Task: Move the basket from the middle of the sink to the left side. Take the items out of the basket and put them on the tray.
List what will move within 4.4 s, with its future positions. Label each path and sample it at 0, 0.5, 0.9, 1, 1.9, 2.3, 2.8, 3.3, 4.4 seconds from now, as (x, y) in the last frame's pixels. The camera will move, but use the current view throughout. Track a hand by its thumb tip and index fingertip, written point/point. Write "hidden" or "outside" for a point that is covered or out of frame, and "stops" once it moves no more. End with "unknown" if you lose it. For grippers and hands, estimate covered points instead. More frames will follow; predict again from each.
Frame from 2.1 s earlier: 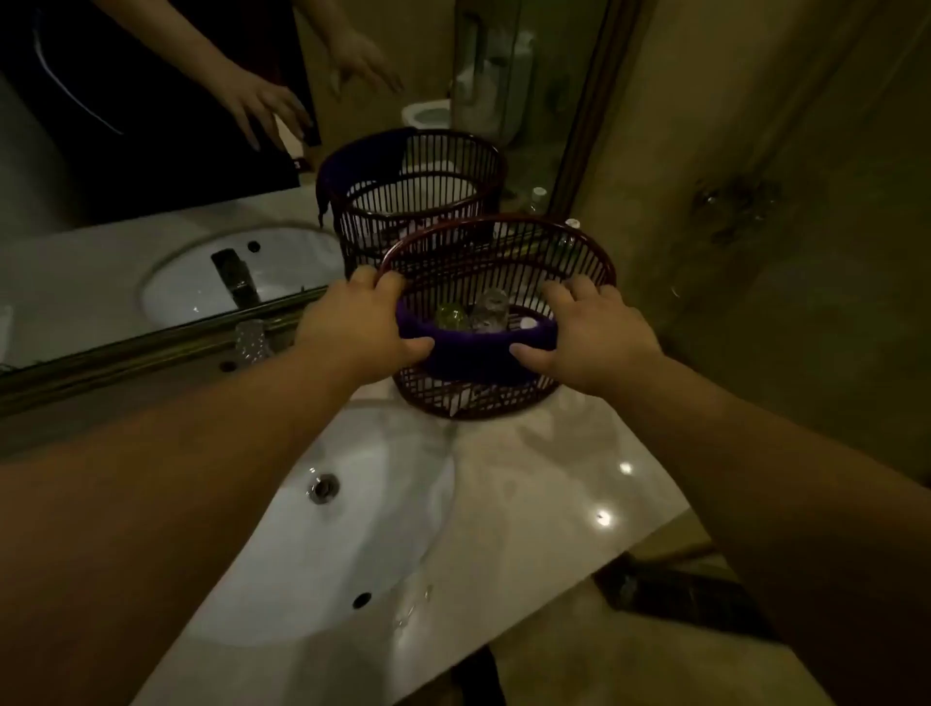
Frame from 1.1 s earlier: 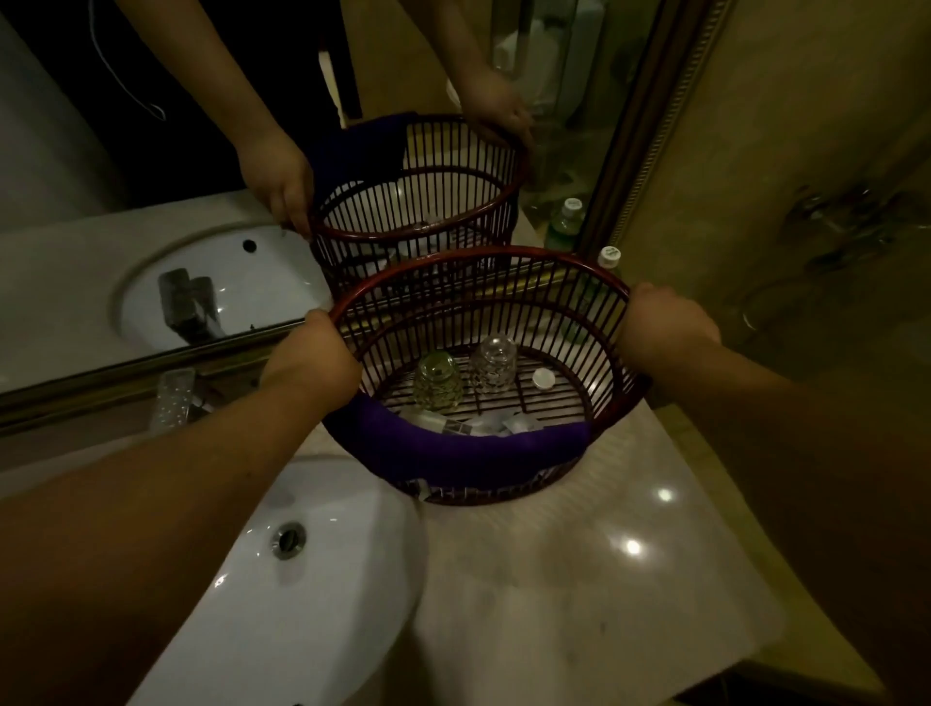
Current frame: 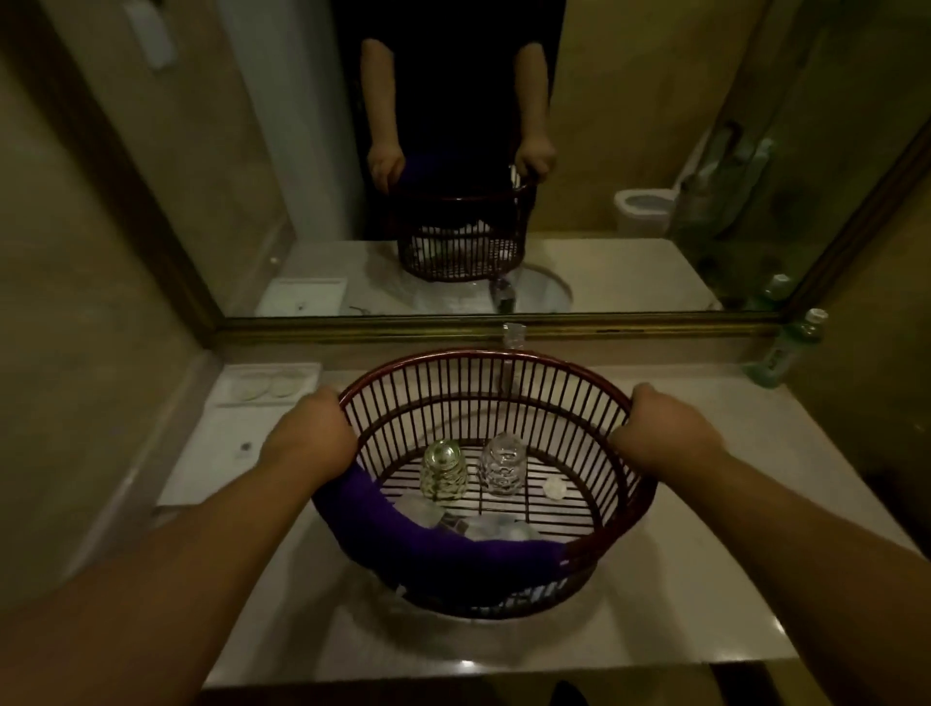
red slatted basket: (487, 477) (287, 533) (206, 573) (194, 581) (187, 574) (186, 578) (184, 581) (186, 579) (227, 546)
purple cloth: (429, 560) (206, 643) (106, 703) outside outside outside outside (4, 705) hidden
green glass: (444, 470) (248, 530) (166, 573) (153, 581) (158, 560) (150, 553) (128, 561) (139, 552) hidden
clear glass: (503, 464) (314, 515) (236, 556) (224, 562) (225, 543) (218, 536) (196, 544) (208, 535) (226, 516)
long white toiletry packet: (448, 521) (248, 591) (157, 639) (142, 647) (148, 621) (138, 614) (116, 621) (129, 610) (136, 592)
long white toiletry packet: hidden (275, 589) (134, 649) (114, 659) (123, 629) (110, 621) (89, 633) (106, 618) hidden
long white toiletry packet: hidden hidden hidden hidden (131, 669) (122, 657) (100, 671) (110, 657) hidden
small round white soap: (554, 488) (360, 536) (284, 579) (272, 585) (273, 560) (263, 553) (237, 563) (248, 551) (253, 533)
short white sachet: (516, 533) (325, 596) (240, 647) (226, 654) (226, 645) (217, 638) (190, 650) (199, 639) hidden
left hand: (333, 424)/(334, 421) (113, 504)/(109, 494) (22, 541)/(14, 530) (7, 550)/outside outside outside (11, 547)/outside (105, 504)/(90, 461) (188, 460)/(175, 458)
right hand: (607, 426)/(630, 413) (422, 478)/(436, 453) (357, 521)/(372, 497) (343, 527)/(359, 501) (304, 491)/(317, 480) (298, 498)/(309, 465) (301, 496)/(313, 462) (249, 483)/(273, 449) (164, 558)/(177, 532)

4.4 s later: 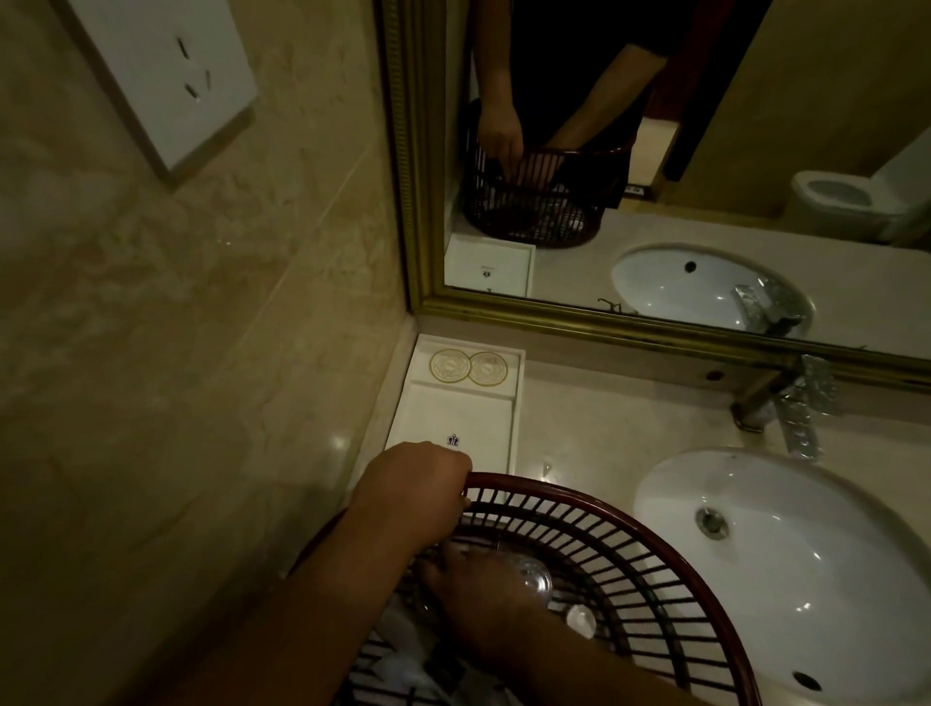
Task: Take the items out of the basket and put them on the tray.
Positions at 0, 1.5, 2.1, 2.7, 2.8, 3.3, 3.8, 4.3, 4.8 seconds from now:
red slatted basket: (538, 626) (514, 603) (496, 579) (530, 676) (523, 679) (516, 670) (532, 651) (527, 617) (514, 592)
clear glass: (529, 581) (513, 577) (512, 572) (517, 599) (508, 605) (503, 588) (504, 541) (499, 364) (479, 361)
long white toiletry packet: (441, 667) (427, 657) (431, 674) (436, 691) (435, 698) (439, 701) (439, 691) (438, 673) (427, 649)
small round white soap: (580, 622) (563, 606) (558, 595) (577, 642) (575, 651) (579, 643) (582, 635) (576, 623) (561, 603)
short white sachet: hidden hidden hidden outside outside outside outside (528, 699) outside
left hand: (466, 489)/(451, 483) (462, 489)/(453, 482) (447, 544)/(439, 511) (467, 492)/(460, 475) (468, 495)/(458, 479) (468, 496)/(453, 486) (469, 487)/(455, 480) (468, 488)/(453, 479) (459, 485)/(452, 479)
right hand: (429, 598)/(428, 560) (440, 378)/(451, 324) (435, 357)/(441, 324) (511, 491)/(542, 512) (508, 589)/(525, 585) (507, 610)/(496, 553) (493, 568)/(486, 471) (491, 369)/(499, 322) (477, 365)/(487, 325)

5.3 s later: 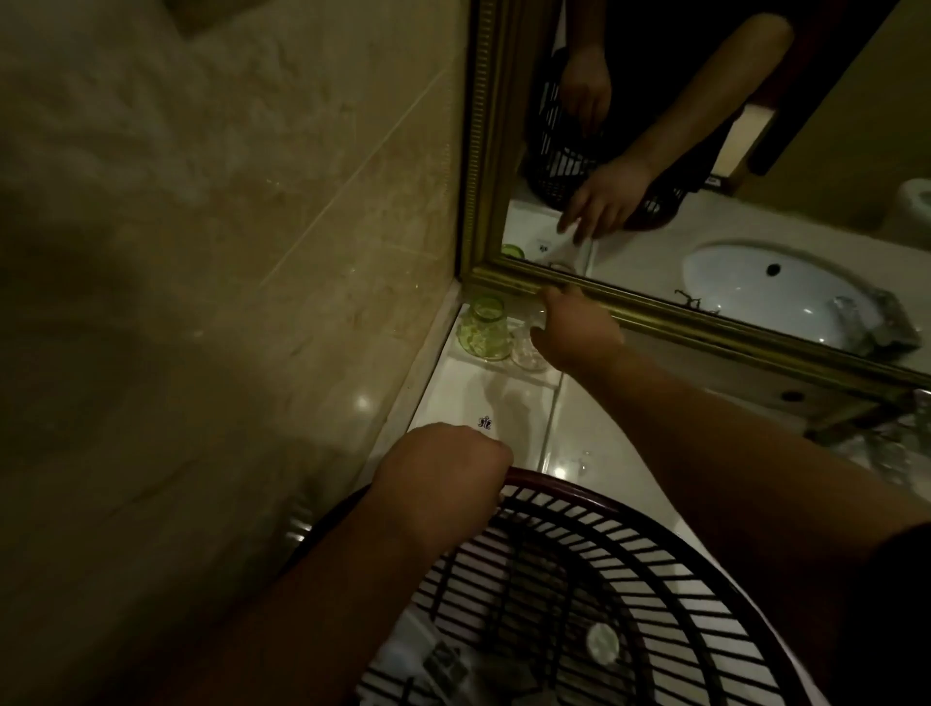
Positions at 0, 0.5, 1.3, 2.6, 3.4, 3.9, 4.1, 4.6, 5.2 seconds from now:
red slatted basket: (553, 619) outside (554, 704) (559, 621) (549, 613) outside outside (550, 705) (549, 695)
long white toiletry packet: (445, 665) (441, 699) (423, 624) (484, 348) (439, 410) stops
long white toiletry packet: (478, 699) outside (399, 687) (449, 668) (445, 665) (430, 693) (427, 659) (429, 658) (467, 589)
small round white soap: (602, 643) (603, 696) (601, 673) (610, 650) (603, 645) (606, 657) (606, 662) (609, 673) hidden
short white sachet: outside outside outside (581, 698) (571, 683) outside outside outside outside
right hand: (536, 330)/(544, 298) (515, 627)/(558, 641) (431, 646)/(445, 635) (507, 347)/(484, 331) (473, 386)/(455, 378) (456, 672)/(465, 671) (447, 661)/(429, 627) (442, 669)/(445, 628) (490, 623)/(468, 621)

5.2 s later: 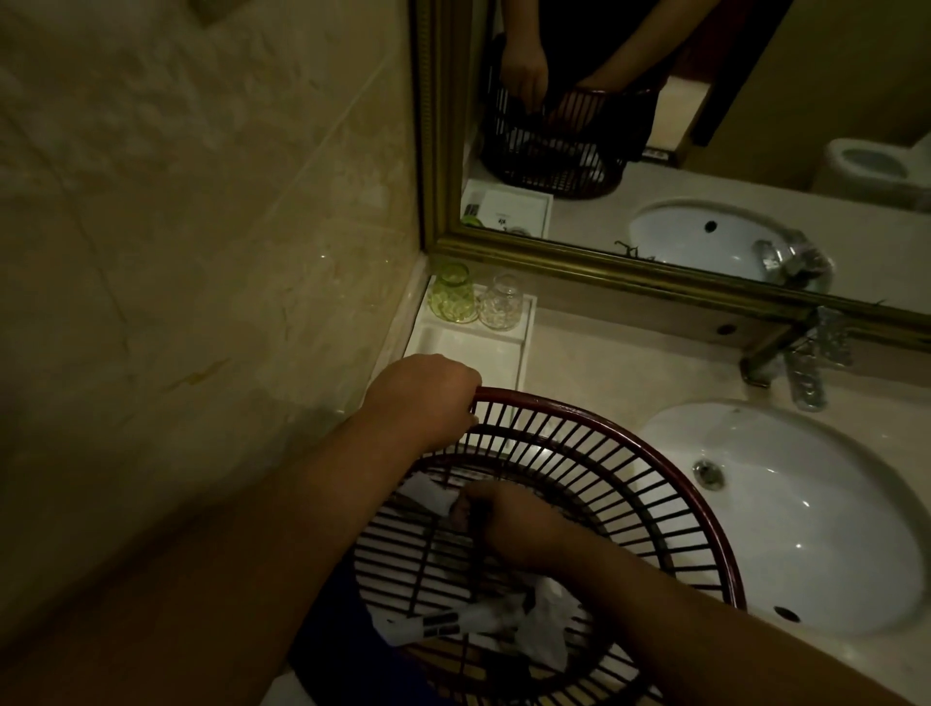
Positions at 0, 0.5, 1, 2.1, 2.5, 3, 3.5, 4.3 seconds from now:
red slatted basket: (527, 568) (523, 560) (520, 549) (513, 503) (510, 539) (533, 578) (531, 573) (520, 541)
purple cloth: (342, 655) (335, 637) (336, 616) (342, 632) (344, 638) outside (361, 684) (337, 609)
long white toiletry packet: (454, 505) (513, 509) (530, 368) (433, 365) (440, 354) stops
long white toiletry packet: (442, 624) (442, 624) (442, 621) (437, 623) (436, 624) (435, 631) (449, 584) (537, 416)
small round white soap: hidden hidden (575, 541) (563, 516) (567, 542) (566, 546) (571, 536) (579, 543)
short white sachet: (545, 623) (545, 633) (547, 609) (538, 546) (543, 595) (530, 648) (542, 635) (554, 603)
right hand: (476, 529)/(457, 528) (510, 518)/(487, 510) (520, 361)/(506, 343) (435, 363)/(437, 359) (514, 399)/(508, 411) (443, 615)/(426, 587) (453, 584)/(440, 551) (556, 445)/(526, 436)

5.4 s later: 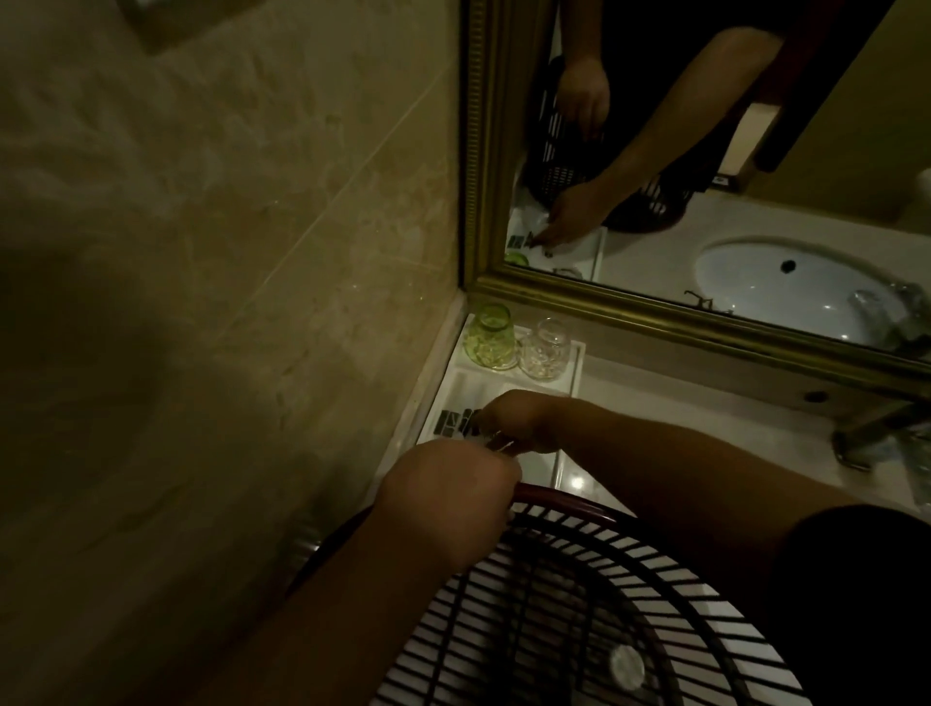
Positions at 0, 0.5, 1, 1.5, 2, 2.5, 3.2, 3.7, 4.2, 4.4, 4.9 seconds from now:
red slatted basket: (553, 626) (574, 659) outside outside outside (549, 694) (572, 667) (571, 629) (568, 632) (560, 645) outside
small round white soap: (627, 667) (636, 689) (638, 691) (640, 694) hidden hidden (560, 408) (544, 423) (556, 402) stops
left hand: (510, 489)/(504, 476) (517, 504)/(507, 482) (512, 507)/(500, 492) (512, 506)/(494, 494) (515, 506)/(495, 491) (515, 504)/(495, 486) (516, 502)/(503, 483) (517, 498)/(501, 481) (512, 505)/(495, 487) stops
right hand: (483, 429)/(479, 434) (561, 394)/(539, 388) (620, 703)/(607, 674) outside (565, 657)/(569, 634) (572, 653)/(581, 631) (575, 412)/(572, 397) (544, 420)/(543, 403) (550, 456)/(547, 404) (555, 401)/(542, 388) outside

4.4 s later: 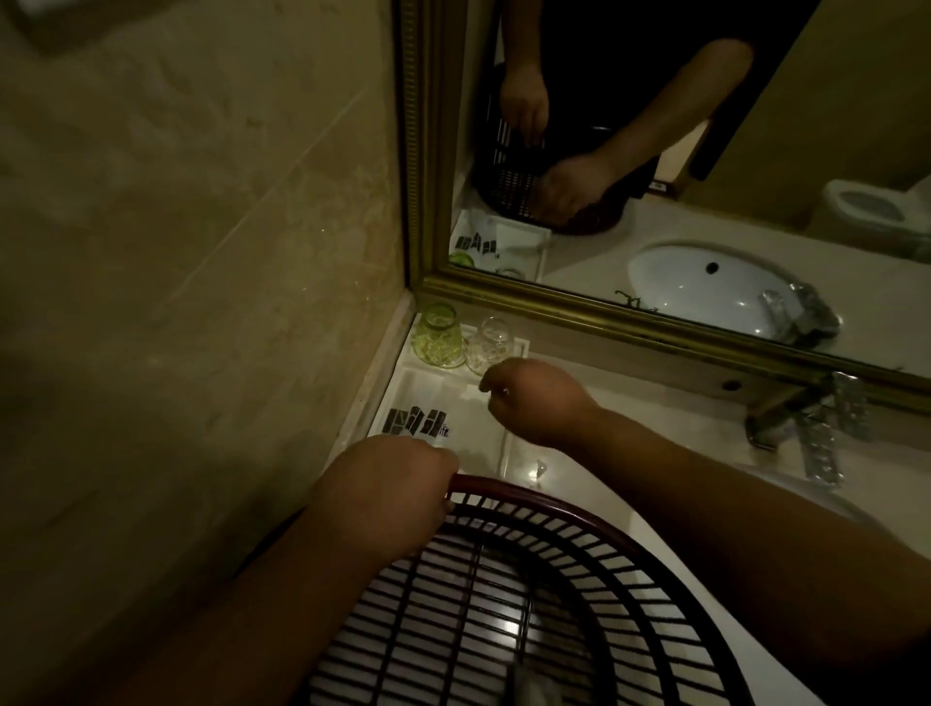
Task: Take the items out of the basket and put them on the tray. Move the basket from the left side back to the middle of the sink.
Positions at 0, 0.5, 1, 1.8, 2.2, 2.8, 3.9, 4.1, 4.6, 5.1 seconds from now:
red slatted basket: (495, 619) outside (490, 688) (498, 618) (496, 617) (500, 620) outside outside outside outside
short white sachet: (537, 689) outside (488, 609) (492, 453) (484, 444) (492, 431) stops
left hand: (453, 494)/(443, 479) (451, 496)/(440, 482) (454, 495)/(438, 480) (455, 487)/(441, 475) (454, 485)/(446, 470) (455, 490)/(439, 477) (368, 522)/(345, 479) (315, 560)/(302, 503) (605, 639)/(605, 607) outside
right hand: (494, 395)/(482, 382) outside (492, 660)/(495, 635) (487, 438)/(497, 434) (486, 458)/(478, 440) (501, 447)/(486, 422) outside outside outside outside

